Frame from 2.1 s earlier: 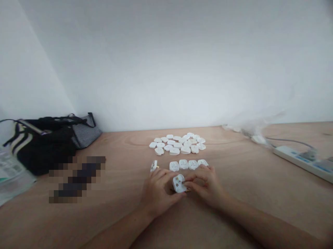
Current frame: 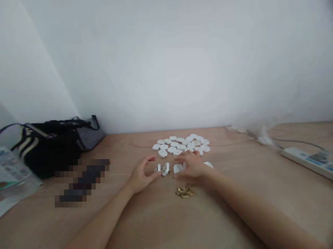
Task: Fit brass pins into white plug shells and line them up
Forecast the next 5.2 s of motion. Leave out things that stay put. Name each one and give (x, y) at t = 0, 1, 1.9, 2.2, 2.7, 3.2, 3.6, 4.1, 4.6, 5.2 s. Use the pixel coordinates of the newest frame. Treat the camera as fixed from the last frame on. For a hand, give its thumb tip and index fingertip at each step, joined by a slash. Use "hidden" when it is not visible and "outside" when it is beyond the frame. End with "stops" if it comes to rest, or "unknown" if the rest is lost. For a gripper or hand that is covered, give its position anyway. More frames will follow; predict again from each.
white plug shell: (178, 169) (197, 185) (193, 189) (193, 188) (194, 188) (193, 188) (196, 185) (192, 191) (192, 193) (189, 192)
brass pin: hidden (181, 189) (188, 185) (188, 186) (189, 189) hidden hidden hidden hidden hidden
brass pin: hidden hidden hidden hidden hidden hidden (182, 189) (187, 185) (189, 187) hidden
left hand: (160, 172)/(158, 158) (181, 189)/(183, 190) (186, 184)/(188, 184) (186, 185)/(187, 185) (188, 188)/(189, 187) (185, 186)/(189, 183) (180, 189)/(183, 191) (184, 186)/(188, 186) (188, 189)/(193, 187) (191, 205)/(190, 182)
right hand: (175, 179)/(174, 161) (196, 196)/(195, 180) (192, 202)/(187, 184) (191, 203)/(188, 184) (191, 202)/(189, 185) (193, 203)/(189, 183) (196, 197)/(193, 179) (193, 207)/(187, 187) (193, 209)/(188, 180) (195, 209)/(188, 176)

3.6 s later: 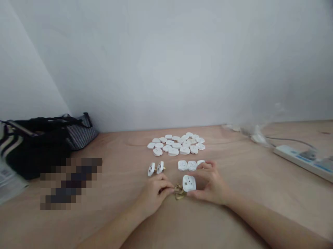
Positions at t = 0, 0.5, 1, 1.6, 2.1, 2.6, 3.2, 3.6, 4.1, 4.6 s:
white plug shell: (189, 183) (185, 190) (185, 191) (181, 190) (180, 188) (180, 187) (180, 186) (181, 185) (179, 165) (170, 165)
brass pin: (176, 188) (181, 184) (182, 186) hidden hidden hidden hidden hidden hidden hidden
brass pin: hidden hidden hidden hidden (190, 182) (186, 182) (182, 185) hidden hidden hidden
left hand: (173, 188)/(176, 190) (177, 185)/(181, 184) (180, 188)/(186, 185) (183, 203)/(183, 180) (181, 200)/(181, 179) (181, 199)/(180, 179) (182, 197)/(181, 179) (181, 195)/(178, 172) (175, 200)/(170, 194) (173, 198)/(173, 188)
right hand: (190, 196)/(186, 178) (186, 206)/(180, 185) (185, 207)/(181, 178) (187, 208)/(182, 175) (192, 180)/(190, 183) (189, 182)/(187, 183) (186, 187)/(181, 187) (185, 198)/(182, 174) (180, 171)/(179, 162) (178, 172)/(179, 159)

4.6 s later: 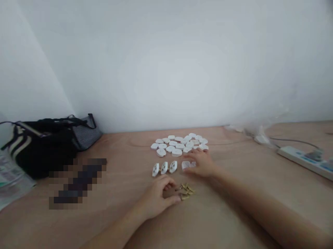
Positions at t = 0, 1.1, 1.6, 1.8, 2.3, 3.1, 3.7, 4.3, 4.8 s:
white plug shell: (186, 165) (191, 189) (191, 191) (191, 192) (191, 191) (189, 192) (184, 183) (187, 187) (187, 187)
brass pin: hidden (177, 176) (187, 188) (187, 189) (187, 190) hidden hidden hidden hidden
brass pin: hidden hidden hidden hidden hidden hidden (190, 193) (196, 179) (192, 186)
left hand: (178, 198)/(178, 189) (175, 179)/(179, 177) (184, 187)/(187, 188) (186, 189)/(189, 189) (185, 189)/(187, 190) (192, 211)/(191, 181) (184, 193)/(183, 176) (189, 199)/(187, 180) (190, 198)/(188, 181)
right hand: (183, 172)/(183, 159) (193, 202)/(192, 186) (192, 206)/(190, 188) (192, 207)/(190, 189) (192, 205)/(191, 188) (191, 210)/(186, 185) (192, 194)/(192, 192) (200, 180)/(194, 181) (194, 185)/(195, 189)

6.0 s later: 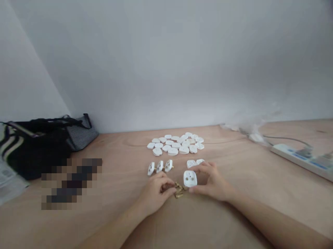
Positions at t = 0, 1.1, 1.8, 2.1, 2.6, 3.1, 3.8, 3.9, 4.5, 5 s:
white plug shell: (190, 178) (185, 190) (188, 174) (180, 163) stops
white plug shell: (191, 163) (191, 163) (191, 163) (191, 163) (192, 165) (189, 186) (188, 187) (188, 186) (188, 187) (190, 182)
left hand: (176, 187)/(177, 187) (181, 185)/(180, 186) (179, 194)/(178, 187) (180, 199)/(178, 190) (179, 194)/(179, 193) (175, 184)/(177, 186) (180, 191)/(184, 193) (179, 191)/(184, 193) (182, 191)/(186, 189) (176, 184)/(180, 186)
right hand: (189, 192)/(188, 174) (184, 207)/(180, 186) (186, 183)/(186, 169) (178, 170)/(178, 159) (191, 172)/(190, 161) (186, 201)/(185, 182) (184, 205)/(184, 183) (185, 204)/(184, 182) (184, 205)/(183, 183) (188, 194)/(187, 176)

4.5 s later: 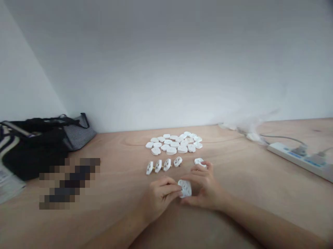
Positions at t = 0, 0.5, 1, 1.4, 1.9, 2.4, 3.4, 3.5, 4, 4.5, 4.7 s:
white plug shell: (185, 188) (187, 182) (184, 187) (183, 189) (184, 190) (181, 191) (176, 185) (177, 186) (177, 185) (178, 186) (179, 189)
brass pin: hidden hidden hidden hidden hidden hidden (187, 179) (186, 178) (181, 184) hidden hidden
left hand: (179, 191)/(184, 189) (174, 184)/(178, 186) (175, 183)/(179, 182) (176, 185)/(180, 185) (177, 187)/(183, 185) (183, 204)/(183, 182) (176, 195)/(175, 174) (177, 196)/(175, 174) (178, 195)/(176, 175) (180, 198)/(178, 175) (181, 201)/(179, 179)
right hand: (182, 204)/(180, 183) (185, 193)/(185, 176) (183, 204)/(181, 177) (182, 207)/(178, 179) (182, 209)/(179, 176) (183, 213)/(180, 171) (186, 182)/(185, 184) (187, 178)/(186, 181) (183, 184)/(184, 186) (186, 178)/(182, 167) (186, 162)/(184, 160)

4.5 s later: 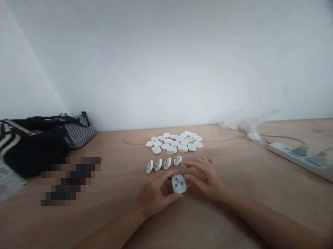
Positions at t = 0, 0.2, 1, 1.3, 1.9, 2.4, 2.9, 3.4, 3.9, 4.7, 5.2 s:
white plug shell: (179, 184) (179, 186) (180, 188) (180, 184) (189, 163) (184, 162) stops
white plug shell: (199, 160) (199, 160) (199, 160) (199, 160) (199, 160) (199, 160) (198, 166) (183, 182) (183, 184) (188, 177) (188, 178)
brass pin: hidden hidden hidden hidden hidden hidden (178, 188) (177, 181) (180, 185) hidden hidden
left hand: (181, 196)/(178, 173) (181, 199)/(179, 177) (181, 202)/(179, 178) (182, 197)/(178, 175) (182, 196)/(179, 178) (179, 194)/(181, 189) (176, 185)/(178, 189) (175, 183)/(176, 180) (178, 188)/(182, 191) (181, 192)/(181, 193) (180, 190)/(180, 193)
right hand: (186, 176)/(183, 166) (186, 160)/(184, 158) (178, 170)/(178, 152) (189, 198)/(180, 173) (188, 171)/(186, 161) (188, 169)/(188, 152) (197, 175)/(196, 162) (181, 196)/(179, 176) (181, 201)/(180, 180) (186, 187)/(187, 169) (186, 188)/(185, 171)

